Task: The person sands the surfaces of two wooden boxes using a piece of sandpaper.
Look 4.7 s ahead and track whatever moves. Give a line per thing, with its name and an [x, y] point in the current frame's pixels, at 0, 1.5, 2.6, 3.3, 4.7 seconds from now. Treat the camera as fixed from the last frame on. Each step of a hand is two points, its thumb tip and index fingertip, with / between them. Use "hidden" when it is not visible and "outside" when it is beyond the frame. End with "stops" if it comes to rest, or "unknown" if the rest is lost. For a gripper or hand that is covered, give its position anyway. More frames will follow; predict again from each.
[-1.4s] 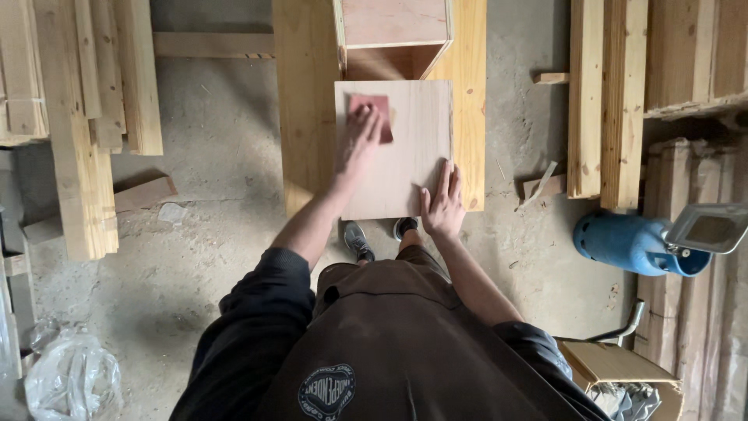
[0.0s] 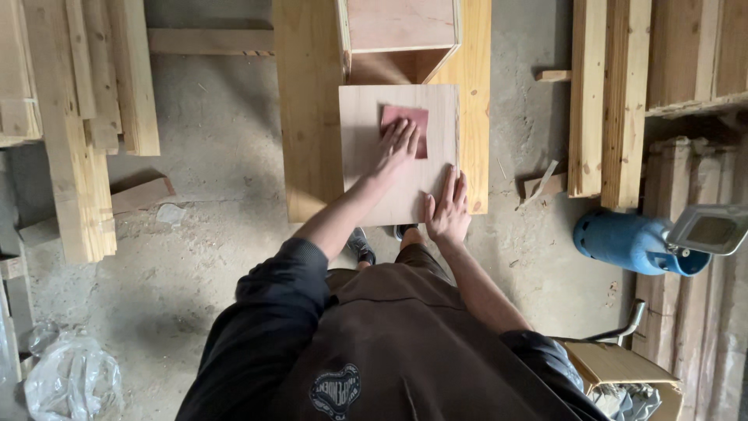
red sandpaper piece: [404, 130] [397, 132] [397, 131] [352, 112] [426, 120]
left hand: [405, 137]/[415, 124] [396, 141]/[405, 128] [394, 145]/[405, 128] [355, 126]/[361, 112] [380, 227]/[339, 187]
right hand: [428, 193]/[455, 163] [426, 194]/[453, 163] [426, 195]/[453, 164] [424, 197]/[451, 166] [416, 153]/[413, 120]

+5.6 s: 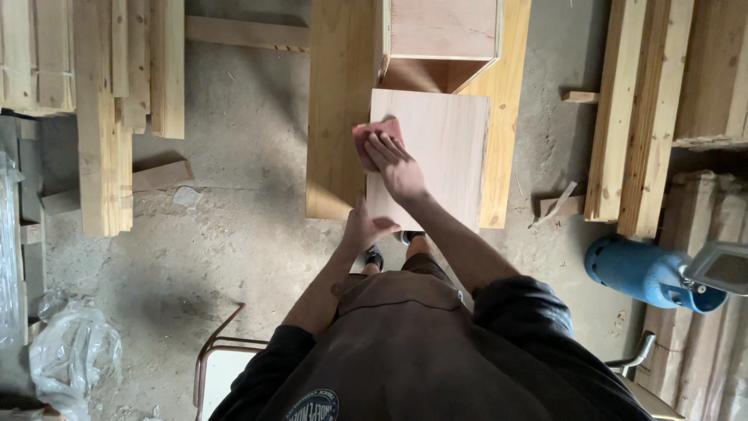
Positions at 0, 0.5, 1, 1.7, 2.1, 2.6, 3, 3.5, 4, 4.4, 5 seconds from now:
red sandpaper piece: [379, 141] [449, 191] [437, 215] [443, 209] [448, 220] [445, 242] [453, 239] [426, 241] [470, 180] [408, 161] [395, 170]
left hand: [409, 233]/[374, 196] [403, 230]/[371, 193] [403, 229]/[373, 197] [403, 228]/[365, 188] [432, 235]/[429, 231] [429, 239]/[438, 222] [433, 257]/[446, 233] [420, 233]/[414, 220] [403, 238]/[378, 204] [398, 233]/[370, 197] [396, 236]/[372, 204]
right hand: [374, 160]/[368, 143] [449, 206]/[444, 181] [434, 236]/[424, 208] [449, 232]/[440, 212] [461, 226]/[459, 225] [442, 232]/[443, 229] [433, 241]/[433, 230] [411, 268]/[413, 229] [470, 194]/[464, 168] [417, 174]/[406, 153] [399, 181]/[390, 163]

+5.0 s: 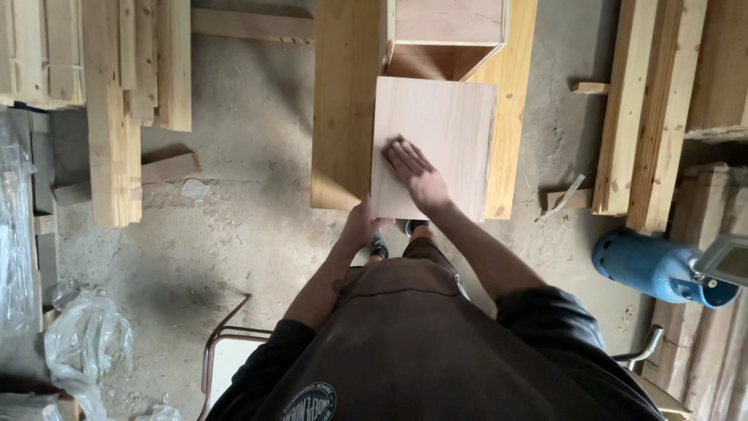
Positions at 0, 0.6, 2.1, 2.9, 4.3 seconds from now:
red sandpaper piece: [397, 153] [399, 146] [381, 126] [384, 88] [482, 94]
right hand: [401, 164]/[392, 145] [398, 155]/[389, 141] [384, 138]/[372, 122] [380, 104]/[372, 87] [467, 110]/[470, 82]

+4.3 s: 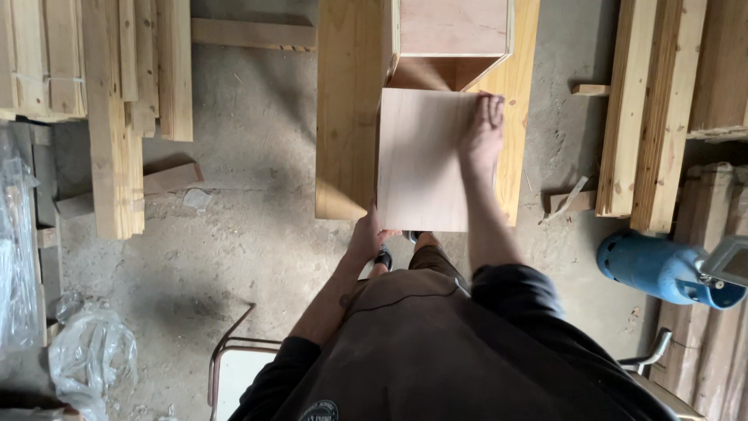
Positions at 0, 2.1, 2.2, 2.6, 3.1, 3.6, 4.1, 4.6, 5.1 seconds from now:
red sandpaper piece: [490, 108] [499, 106] [459, 101] [496, 103] [491, 106] [474, 181] [461, 228] [446, 157] [453, 97]
right hand: [474, 123]/[478, 96] [497, 120]/[495, 96] [465, 101]/[462, 92] [484, 113]/[485, 87] [481, 116]/[476, 99] [476, 191]/[466, 173] [464, 233]/[452, 217] [454, 176]/[445, 158] [451, 110]/[444, 94]

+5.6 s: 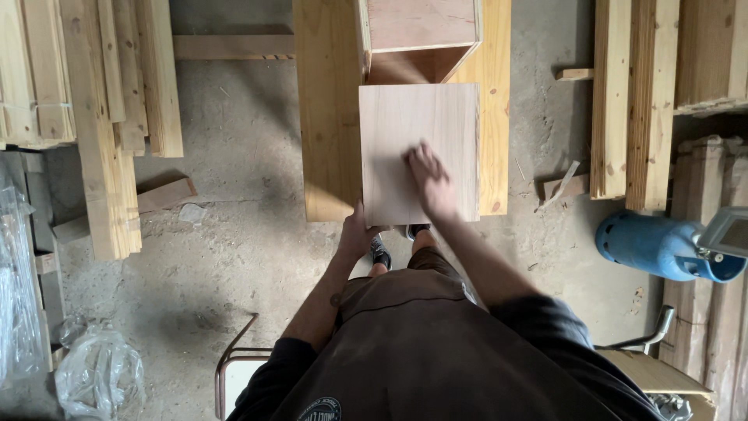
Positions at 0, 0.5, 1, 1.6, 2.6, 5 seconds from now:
red sandpaper piece: [417, 158] [412, 225] [402, 145] [397, 106] [371, 217] [365, 124]
left hand: [392, 226]/[365, 199] [394, 229]/[369, 197] [392, 231]/[368, 201] [395, 235]/[373, 212] [374, 226]/[368, 215] [389, 226]/[369, 204]
right hand: [416, 166]/[409, 153] [419, 232]/[404, 218] [402, 156]/[394, 137] [401, 121]/[391, 103] [378, 237]/[366, 220] [387, 131]/[373, 117]

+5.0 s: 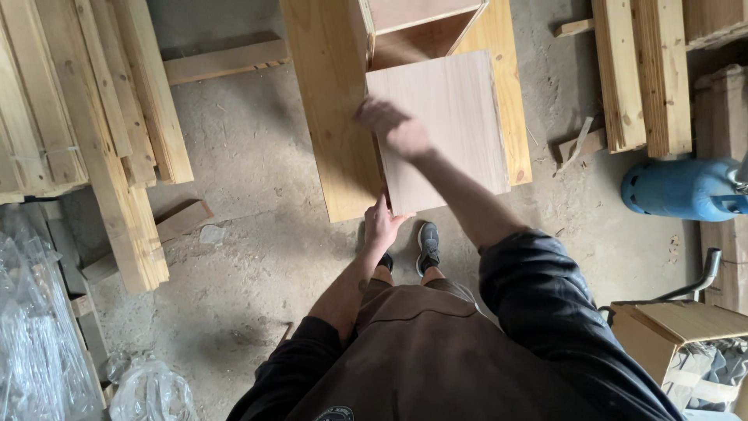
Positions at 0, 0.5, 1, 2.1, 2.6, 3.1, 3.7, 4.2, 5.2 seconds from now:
red sandpaper piece: [370, 112] [471, 58] [430, 63] [403, 204] [477, 193] [493, 186] [395, 195] [483, 178] [406, 150]
right hand: [394, 116]/[378, 104] [463, 71]/[463, 51] [451, 73]/[456, 59] [426, 225]/[409, 208] [467, 207]/[462, 190] [481, 206]/[480, 184] [438, 203]/[435, 186] [470, 197]/[463, 178] [416, 173]/[414, 151]

